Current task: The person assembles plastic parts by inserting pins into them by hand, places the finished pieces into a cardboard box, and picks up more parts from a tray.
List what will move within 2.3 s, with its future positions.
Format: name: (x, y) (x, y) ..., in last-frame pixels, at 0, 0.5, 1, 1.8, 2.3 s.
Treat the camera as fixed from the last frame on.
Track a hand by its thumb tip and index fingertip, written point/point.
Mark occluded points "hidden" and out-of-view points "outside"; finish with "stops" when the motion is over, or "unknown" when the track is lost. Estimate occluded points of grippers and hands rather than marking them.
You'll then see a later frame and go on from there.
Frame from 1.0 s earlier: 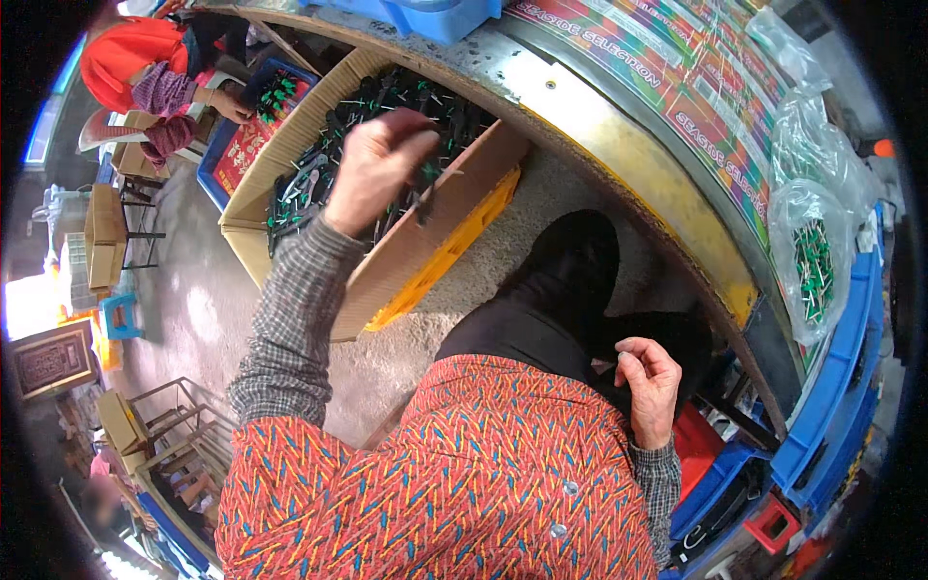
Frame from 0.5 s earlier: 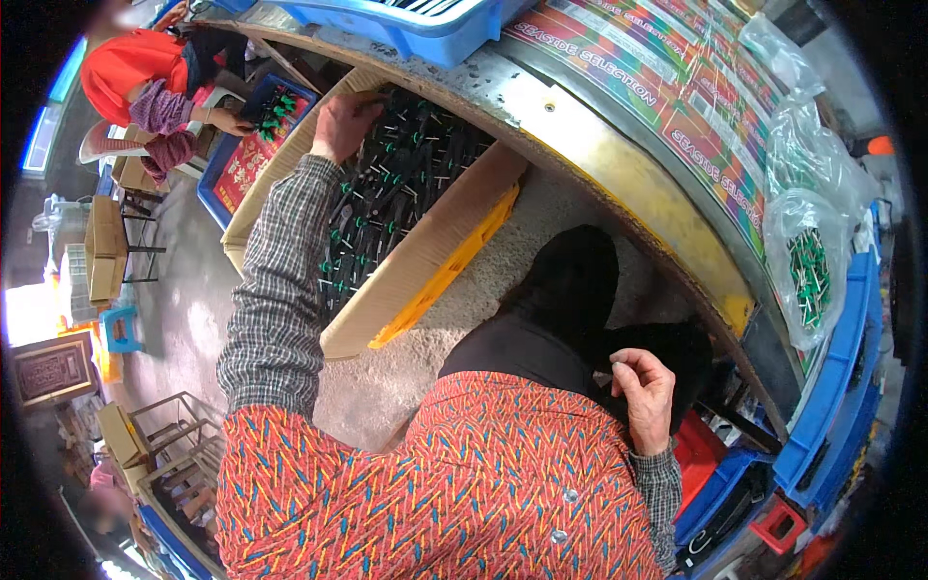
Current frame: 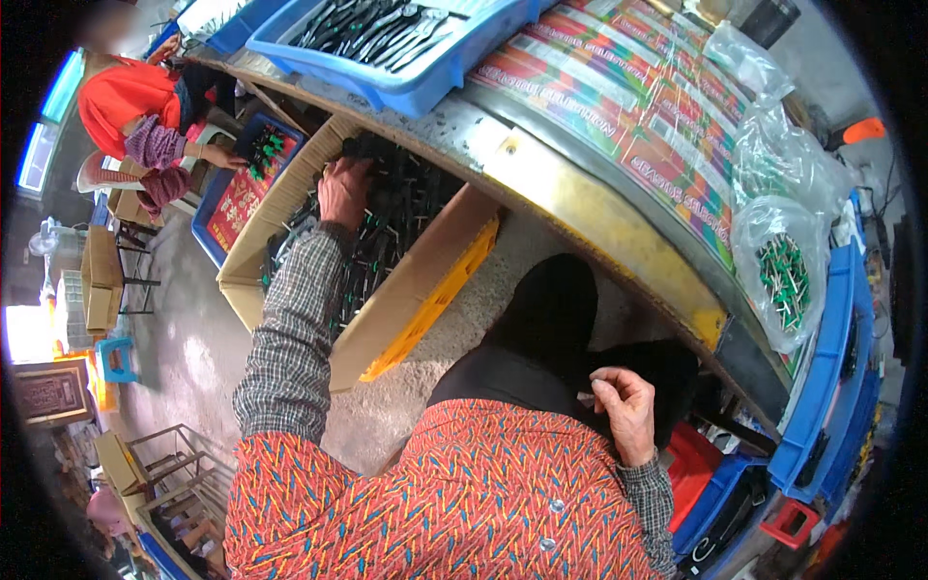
black plastic part with rounded end: hidden hidden hidden (369, 6) outside
left hand: (367, 181)/(367, 162) (306, 89)/(304, 73) (374, 26)/(372, 14) (372, 16)/(368, 4) outside
right hand: (596, 386)/(594, 379) (595, 379)/(591, 375) (598, 381)/(595, 377) (710, 379)/(716, 370) (783, 316)/(793, 308)

